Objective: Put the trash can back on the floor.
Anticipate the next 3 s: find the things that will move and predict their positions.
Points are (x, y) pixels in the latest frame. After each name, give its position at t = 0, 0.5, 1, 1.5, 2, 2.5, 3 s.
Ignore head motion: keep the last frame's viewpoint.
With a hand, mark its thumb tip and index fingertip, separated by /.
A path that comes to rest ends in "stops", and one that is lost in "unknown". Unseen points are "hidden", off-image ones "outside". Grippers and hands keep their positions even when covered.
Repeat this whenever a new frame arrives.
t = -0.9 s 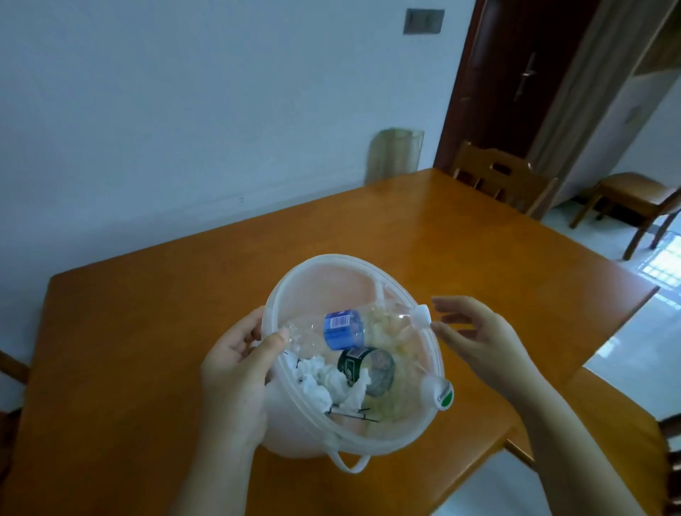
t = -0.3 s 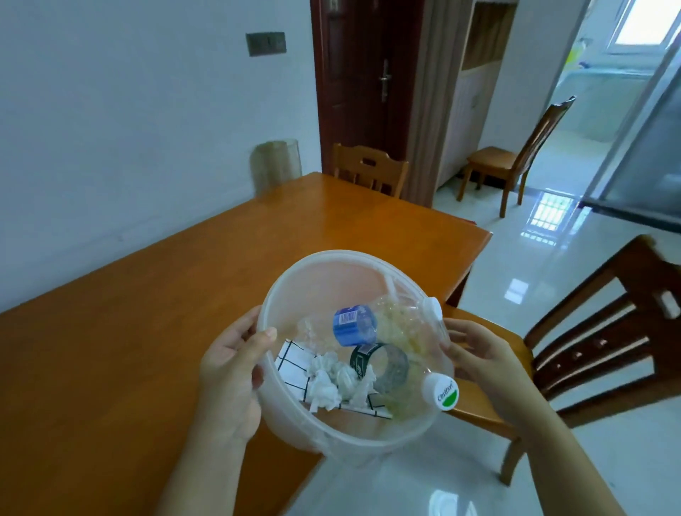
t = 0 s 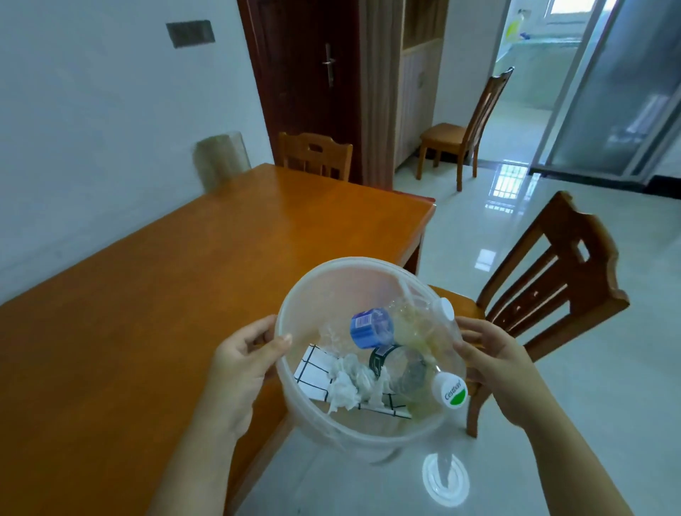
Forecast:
translucent plastic trash can: (369, 354) (499, 392) (511, 355) (493, 391) (450, 455) (425, 475) (424, 475)
left hand: (288, 335)/(283, 312) (415, 352)/(409, 327) (443, 319)/(443, 303) (432, 369)/(433, 354) (401, 446)/(402, 426) (387, 474)/(387, 456) (389, 479)/(389, 459)
right hand: (450, 337)/(448, 321) (601, 396)/(594, 376) (603, 375)/(602, 357) (555, 402)/(557, 390) (495, 470)/(493, 449) (459, 482)/(458, 466) (456, 482)/(455, 468)

